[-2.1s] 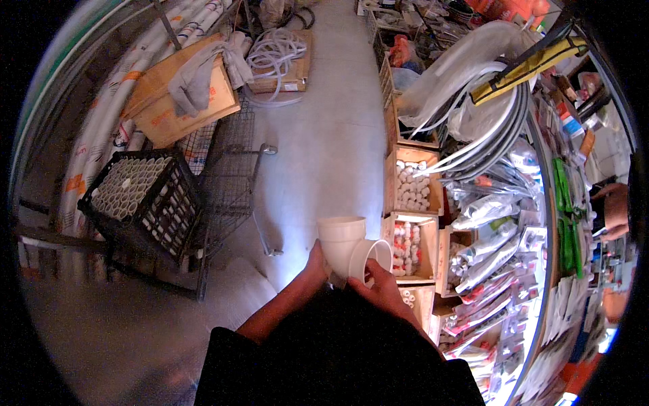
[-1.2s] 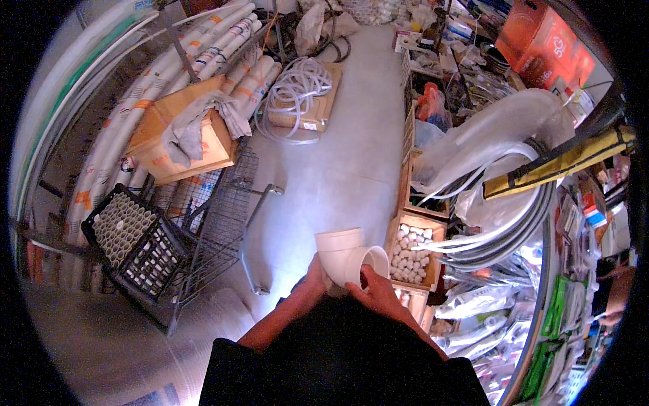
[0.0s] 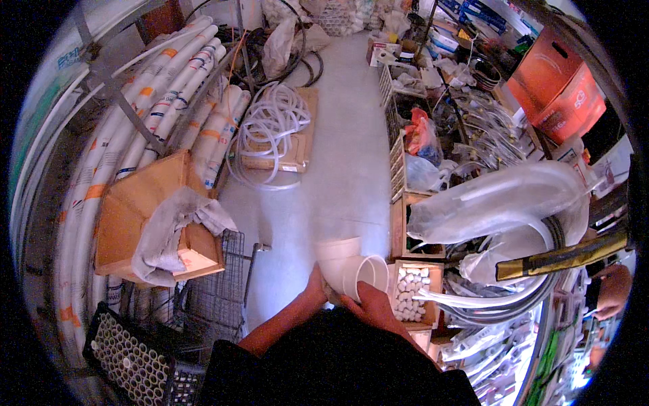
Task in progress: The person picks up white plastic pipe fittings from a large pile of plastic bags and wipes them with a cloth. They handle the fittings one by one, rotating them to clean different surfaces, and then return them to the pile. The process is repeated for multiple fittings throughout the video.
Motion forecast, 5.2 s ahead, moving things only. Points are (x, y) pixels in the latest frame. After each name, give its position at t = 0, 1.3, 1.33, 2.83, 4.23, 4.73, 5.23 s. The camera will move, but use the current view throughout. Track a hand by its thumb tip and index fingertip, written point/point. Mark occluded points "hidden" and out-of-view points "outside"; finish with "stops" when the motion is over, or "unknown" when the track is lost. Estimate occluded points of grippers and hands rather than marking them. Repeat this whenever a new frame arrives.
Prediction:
white plastic elbow pipe fitting: (348, 267) (396, 144) (396, 141) (377, 55) (362, 25) (366, 19) (364, 20)
beige wiping cloth: (331, 294) (381, 139) (380, 138) (359, 67) (346, 23) (368, 17) (366, 16)
left hand: (327, 257)/(343, 256) (382, 144)/(373, 135) (380, 142)/(371, 133) (358, 60)/(359, 65) (344, 15)/(348, 20) (362, 16)/(364, 21) (363, 16)/(364, 21)
right hand: (346, 300)/(352, 287) (389, 152)/(391, 154) (389, 149)/(390, 151) (379, 60)/(379, 62) (376, 22)/(373, 28) stops

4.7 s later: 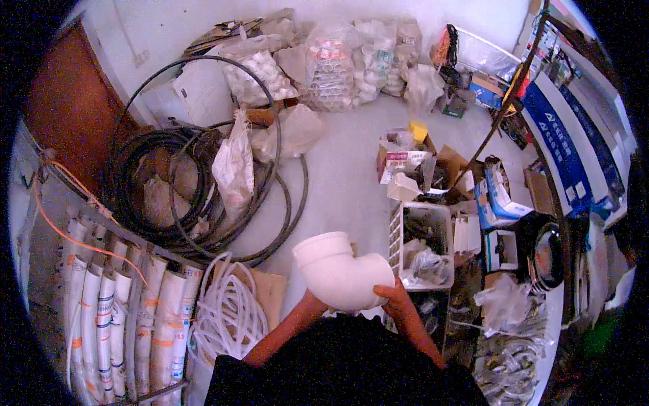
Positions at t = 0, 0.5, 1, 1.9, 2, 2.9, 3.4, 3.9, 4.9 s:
white plastic elbow pipe fitting: (343, 274) (348, 233) (315, 141) (361, 80) (361, 77) (354, 45) (358, 34) (373, 32) (383, 12)
beige wiping cloth: (353, 250) (356, 214) hidden hidden hidden (341, 63) (345, 45) (362, 42) (369, 36)
left hand: (332, 267)/(341, 259) (343, 240)/(349, 236) (328, 175)/(326, 167) (349, 93)/(353, 105) (348, 88)/(353, 95) (346, 58)/(347, 63) (346, 47)/(348, 45) (363, 43)/(363, 42) (371, 34)/(372, 36)
right hand: (375, 287)/(369, 277) (377, 249)/(374, 241) (334, 170)/(342, 139) (373, 97)/(371, 102) (375, 96)/(370, 103) (361, 59)/(360, 63) (368, 45)/(372, 48) (384, 44)/(385, 43) (393, 21)/(394, 20)

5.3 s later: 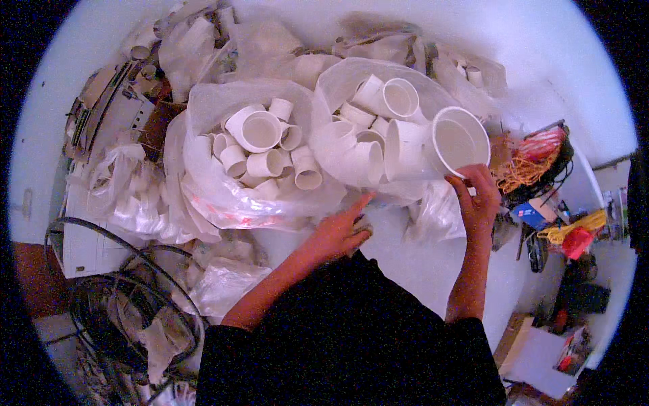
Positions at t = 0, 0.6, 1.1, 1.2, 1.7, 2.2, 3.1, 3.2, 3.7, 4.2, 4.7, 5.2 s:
white plastic elbow pipe fitting: (434, 148) (414, 158) (407, 162) (406, 160) (412, 150) stops
beige wiping cloth: (360, 228) (394, 202) (393, 195) (390, 198) (355, 200) (293, 229) (271, 221) (259, 208) (278, 226) (289, 190) (329, 321) (354, 290)
white plastic elbow pipe fitting: (253, 129) (253, 129) (253, 129) (253, 129) (253, 129) (252, 129) (262, 129) (271, 126) (310, 142) (337, 178) (373, 285) (338, 236)
left hand: (366, 232)/(371, 196) (397, 201)/(393, 193) (399, 193)/(396, 183) (398, 195)/(397, 181) (354, 181)/(349, 166) (283, 212)/(284, 208) (228, 211)/(234, 197) (232, 204)/(237, 190) (241, 230)/(247, 213) (331, 214)/(309, 198) (345, 282)/(348, 267) (330, 296)/(333, 273)
right hand: (450, 180)/(459, 176) (427, 151)/(431, 150) (421, 143)/(421, 134) (424, 144)/(424, 132) (397, 125)/(394, 116) (263, 153)/(263, 140) (282, 109)/(286, 114) (299, 103)/(300, 109) (348, 120)/(345, 127) (355, 191)/(362, 189) (392, 256)/(386, 253) (388, 237)/(394, 237)

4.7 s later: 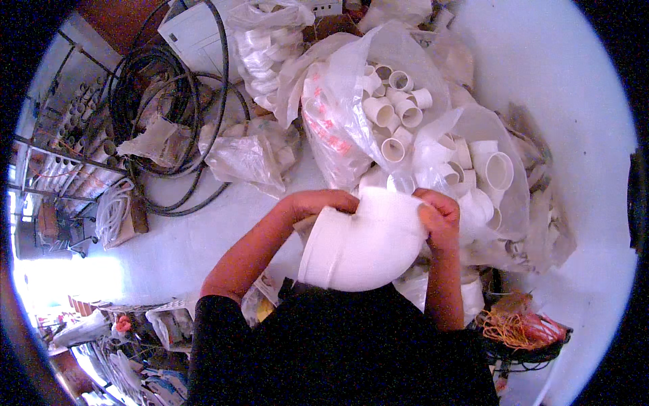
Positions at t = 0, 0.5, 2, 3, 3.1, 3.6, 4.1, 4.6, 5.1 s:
beige wiping cloth: (306, 225) (350, 226) (413, 245) (426, 238) (426, 245) (425, 173) (465, 193) (441, 219) (400, 203)
white plastic elbow pipe fitting: (363, 242) (386, 181) (417, 197) (441, 195) (439, 201) (437, 221) (458, 218) (465, 173) (440, 197)
left hand: (355, 210)/(364, 210) (333, 206)/(351, 200) (402, 219)/(401, 189) (400, 210)/(419, 189) (398, 209)/(419, 187) (416, 183)/(417, 172) (468, 229)/(469, 216) (446, 222)/(434, 203) (402, 216)/(400, 202)
right hand: (418, 208)/(414, 205) (423, 203)/(424, 211) (469, 205)/(452, 200) (477, 212)/(456, 193) (477, 219)/(456, 200) (469, 237)/(462, 207) (477, 199)/(452, 197) (505, 193)/(476, 175) (490, 222)/(512, 182)

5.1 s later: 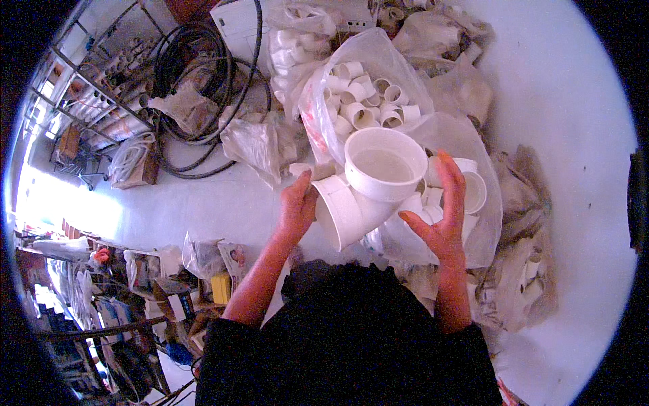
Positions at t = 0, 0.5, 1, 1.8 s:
beige wiping cloth: (314, 175) (340, 227) (324, 180) (295, 211)
white plastic elbow pipe fitting: (369, 187) (371, 188) (382, 177) (361, 235)
left hand: (314, 189)/(315, 175) (308, 180)/(327, 181) (344, 213)/(341, 195) (321, 195)/(342, 191)
right hand: (400, 211)/(430, 164) (393, 219)/(414, 204) (373, 214)/(391, 214) (394, 250)/(411, 234)

